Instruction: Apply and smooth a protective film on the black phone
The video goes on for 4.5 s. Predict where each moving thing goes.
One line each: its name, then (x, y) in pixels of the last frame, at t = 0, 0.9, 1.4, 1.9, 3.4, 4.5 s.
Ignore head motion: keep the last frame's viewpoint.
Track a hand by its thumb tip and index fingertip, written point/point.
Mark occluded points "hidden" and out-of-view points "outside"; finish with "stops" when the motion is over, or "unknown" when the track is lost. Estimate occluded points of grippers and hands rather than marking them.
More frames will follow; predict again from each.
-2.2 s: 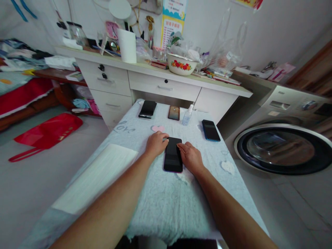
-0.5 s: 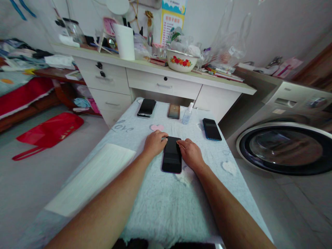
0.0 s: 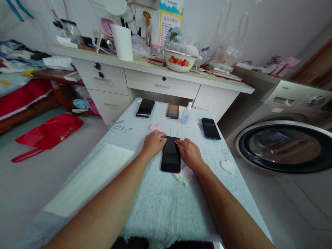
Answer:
small pale wipe: (177, 142) (176, 144) (173, 148) (177, 143) (181, 147) (182, 148)
right hand: (179, 145)/(176, 143) (178, 146)/(175, 144) (177, 150)/(172, 149) (179, 145)/(176, 143) (183, 148)/(180, 149) (184, 149)/(179, 150)

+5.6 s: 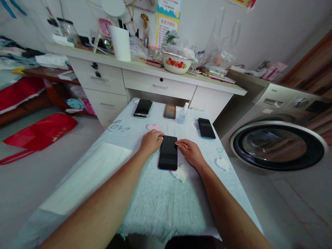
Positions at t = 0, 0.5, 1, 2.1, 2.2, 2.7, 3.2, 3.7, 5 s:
small pale wipe: (177, 144) (178, 146) (178, 150) (175, 149) (174, 151) (173, 157) (176, 145) (176, 150) (176, 166)
right hand: (179, 145)/(176, 144) (180, 149)/(176, 146) (181, 151)/(176, 150) (179, 151)/(173, 150) (178, 153)/(171, 152) (178, 158)/(172, 158) (178, 148)/(174, 146) (179, 152)/(174, 151) (178, 167)/(177, 169)

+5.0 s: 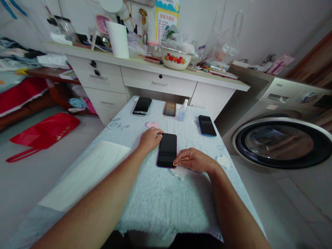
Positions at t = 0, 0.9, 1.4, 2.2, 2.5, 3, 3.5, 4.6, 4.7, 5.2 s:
small pale wipe: (175, 164) (175, 155) (176, 148) (170, 164) (172, 166) (171, 153) (174, 146) (169, 160) (169, 160) (170, 154)
right hand: (177, 165)/(175, 167) (177, 155)/(173, 156) (179, 150)/(173, 148) (174, 166)/(169, 166) (175, 166)/(171, 168) (175, 155)/(170, 155) (176, 149)/(171, 146) (173, 161)/(167, 161) (173, 161)/(168, 161) (174, 156)/(168, 155)

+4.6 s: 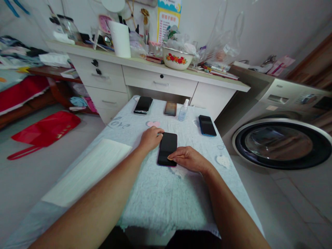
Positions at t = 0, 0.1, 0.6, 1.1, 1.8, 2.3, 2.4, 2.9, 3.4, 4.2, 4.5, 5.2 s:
small pale wipe: (169, 158) (169, 158) (170, 153) (172, 149) stops
right hand: (173, 160)/(168, 160) (173, 160)/(168, 160) (174, 155)/(169, 154) (175, 151)/(169, 150) (175, 151)/(170, 150) (175, 151)/(170, 150) (175, 151)/(170, 150) (175, 152)/(169, 150) (175, 152)/(170, 150) (175, 151)/(170, 150) (175, 152)/(170, 150) (176, 150)/(170, 148)

